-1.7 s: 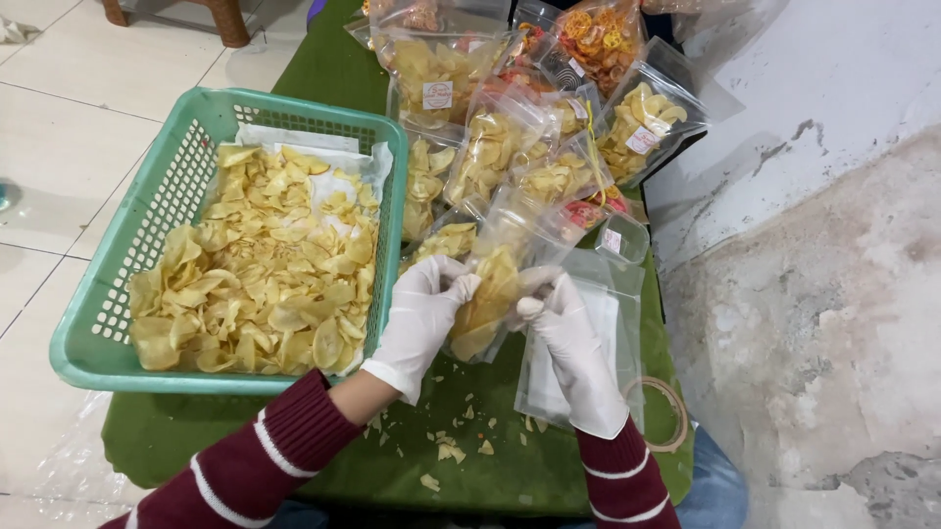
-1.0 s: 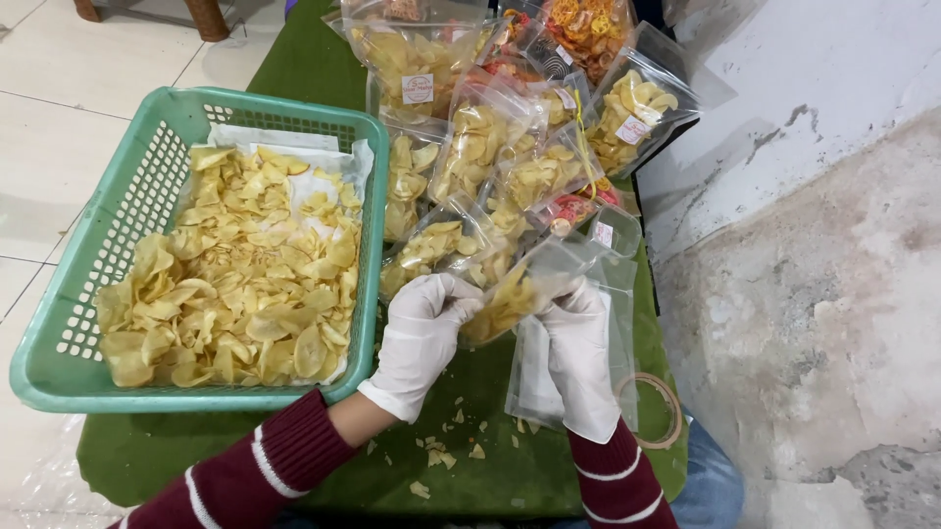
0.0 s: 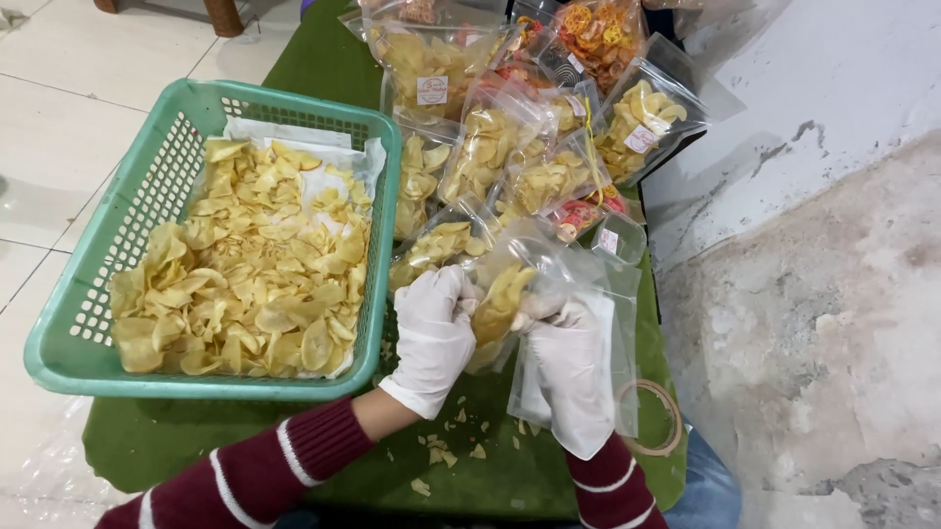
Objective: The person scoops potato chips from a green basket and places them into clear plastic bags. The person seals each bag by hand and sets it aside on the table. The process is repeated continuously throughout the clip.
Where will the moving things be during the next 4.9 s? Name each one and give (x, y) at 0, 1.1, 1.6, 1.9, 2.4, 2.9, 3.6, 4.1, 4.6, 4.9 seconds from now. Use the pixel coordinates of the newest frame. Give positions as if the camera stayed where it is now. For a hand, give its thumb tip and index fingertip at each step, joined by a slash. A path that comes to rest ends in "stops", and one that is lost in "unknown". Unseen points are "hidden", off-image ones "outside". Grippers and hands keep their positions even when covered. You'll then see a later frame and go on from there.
clear zip bag of potato chips: (507, 294) (511, 289) (515, 287) (508, 289) (499, 299) (497, 297) (491, 302) (489, 306) (489, 307) (488, 315)
left hand: (472, 296)/(468, 308) (528, 311)/(521, 256) (523, 335)/(512, 244) (524, 326)/(507, 254) (476, 284)/(474, 282) (471, 283)/(473, 286) (478, 282)/(459, 230) (481, 289)/(476, 285) (476, 280)/(470, 256) (325, 249)/(331, 224)
right hand: (504, 326)/(522, 319) (494, 319)/(517, 268) (543, 288)/(551, 293) (522, 302)/(534, 302) (521, 309)/(536, 304) (494, 322)/(512, 316) (529, 292)/(541, 290) (516, 302)/(535, 302) (530, 293)/(547, 301) (526, 297)/(542, 304)

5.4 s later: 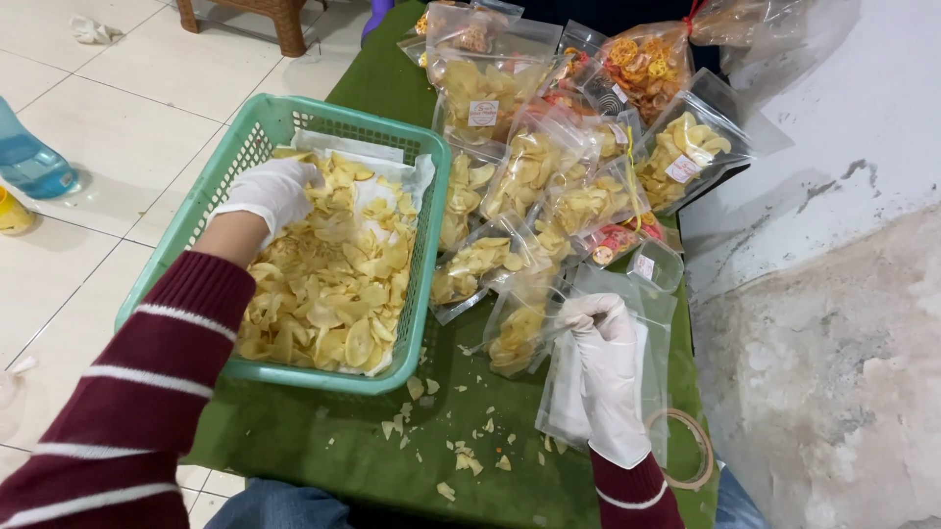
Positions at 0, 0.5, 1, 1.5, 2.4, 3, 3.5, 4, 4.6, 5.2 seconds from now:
handful of potato chips: hidden hidden (294, 161) (427, 187) (569, 288) (554, 290) (555, 286) (558, 289) (554, 294) hidden
left hand: (308, 208)/(314, 186) (352, 211)/(318, 164) (303, 162)/(295, 167) (430, 192)/(441, 173) (603, 268)/(599, 265) (563, 284)/(574, 269) (557, 296)/(581, 283) (549, 288)/(572, 288) (541, 281)/(536, 289) (539, 297)/(586, 278)

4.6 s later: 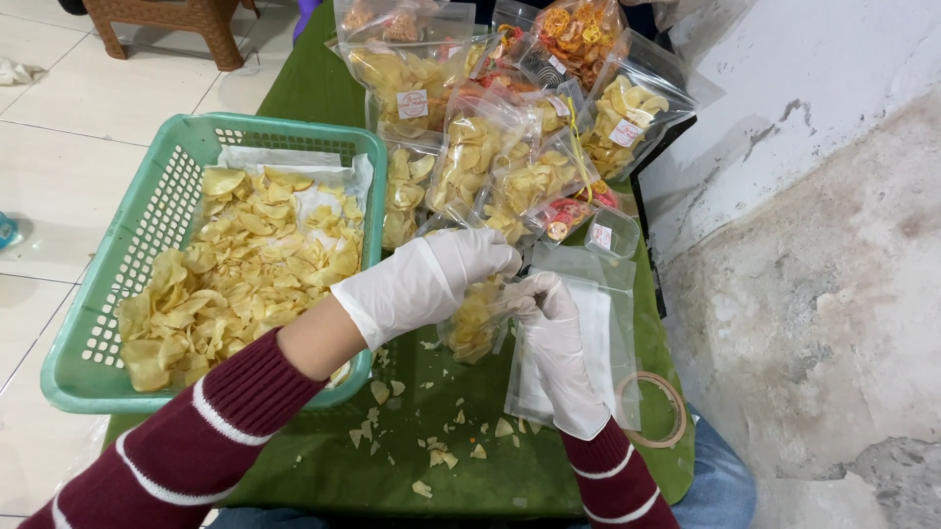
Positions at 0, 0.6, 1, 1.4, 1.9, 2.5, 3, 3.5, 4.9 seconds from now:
handful of potato chips: hidden hidden hidden hidden hidden (224, 185) (221, 192) (415, 217) (503, 260)
left hand: (477, 270)/(474, 278) (480, 285)/(522, 260) (487, 281)/(534, 255) (524, 249)/(553, 196) (418, 216)/(431, 181) (257, 269)/(242, 203) (234, 229)/(230, 211) (435, 246)/(447, 216) (497, 260)/(497, 249)

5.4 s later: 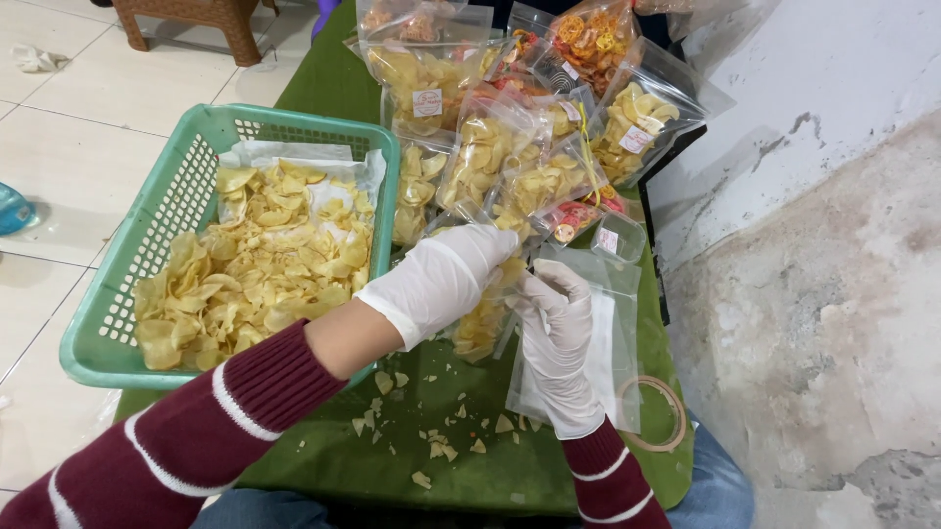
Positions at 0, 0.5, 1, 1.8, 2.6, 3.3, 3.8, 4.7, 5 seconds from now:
clear zip bag of potato chips: (484, 312) (486, 314) (489, 316) (490, 323) (490, 315) (487, 317) (484, 298) (478, 291) (483, 290)
left hand: (511, 266)/(507, 252) (523, 269)/(524, 246) (502, 281)/(520, 262) (484, 297)/(513, 287) (509, 278)/(522, 274) (487, 304)/(488, 299) (468, 288)/(467, 291) (454, 251)/(456, 247) (443, 238)/(443, 235)
right hand: (513, 294)/(521, 275) (520, 302)/(526, 305) (533, 300)/(529, 304) (524, 292)/(532, 284) (534, 300)/(540, 300) (515, 305)/(523, 306) (504, 299)/(506, 307) (508, 303)/(509, 309) (530, 303)/(521, 309)

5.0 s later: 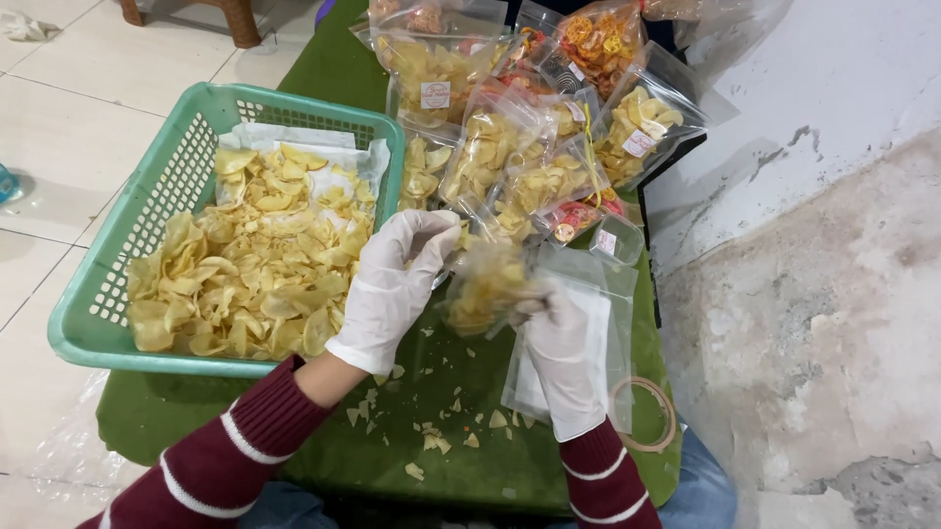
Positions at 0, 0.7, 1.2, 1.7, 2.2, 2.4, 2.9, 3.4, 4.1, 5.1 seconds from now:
clear zip bag of potato chips: (487, 287) (477, 299) (484, 288) (499, 282) (503, 280) (505, 278) (516, 277) (506, 285) (503, 289) (483, 313)
left hand: (456, 232)/(455, 228) (460, 293)/(458, 283) (466, 274)/(456, 275) (472, 288)/(460, 283) (479, 293)/(466, 295) (478, 292)/(462, 289) (511, 294)/(490, 262) (545, 311)/(510, 252) (523, 318)/(500, 247) (459, 280)/(455, 292)
right hand: (532, 302)/(524, 307) (509, 293)/(513, 299) (492, 306)/(516, 292) (512, 300)/(526, 306) (500, 307)/(519, 309) (498, 312)/(517, 311) (521, 291)/(536, 298) stops

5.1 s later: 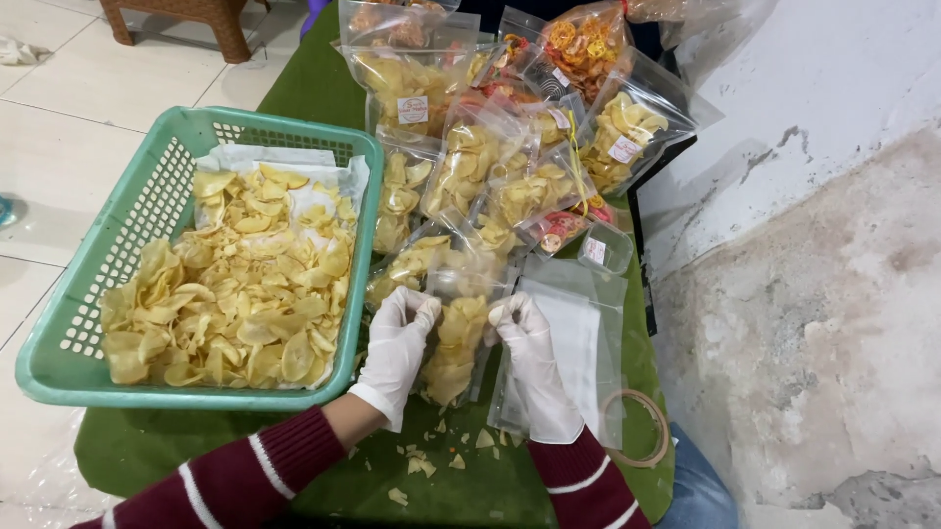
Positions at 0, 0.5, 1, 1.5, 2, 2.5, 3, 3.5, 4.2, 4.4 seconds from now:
clear zip bag of potato chips: (459, 329) (455, 328) (449, 359) (450, 372) (450, 375) (446, 374) (447, 376) (442, 387) (440, 379) (441, 377)
left hand: (435, 296)/(431, 308) (474, 309)/(449, 282) (482, 326)/(468, 304) (482, 323)/(475, 310) (488, 338)/(475, 310) (462, 303)/(469, 303) (445, 306)/(445, 314) (469, 325)/(465, 323) (454, 305)/(452, 309) (445, 305)/(444, 318)
right hand: (491, 305)/(494, 320) (481, 306)/(488, 311) (480, 314)/(475, 306) (465, 319)/(467, 305) (467, 319)/(473, 316) (467, 319)/(478, 312) (469, 321)/(480, 319) (457, 326)/(467, 326) (464, 326)/(471, 322) (465, 323)/(475, 321)

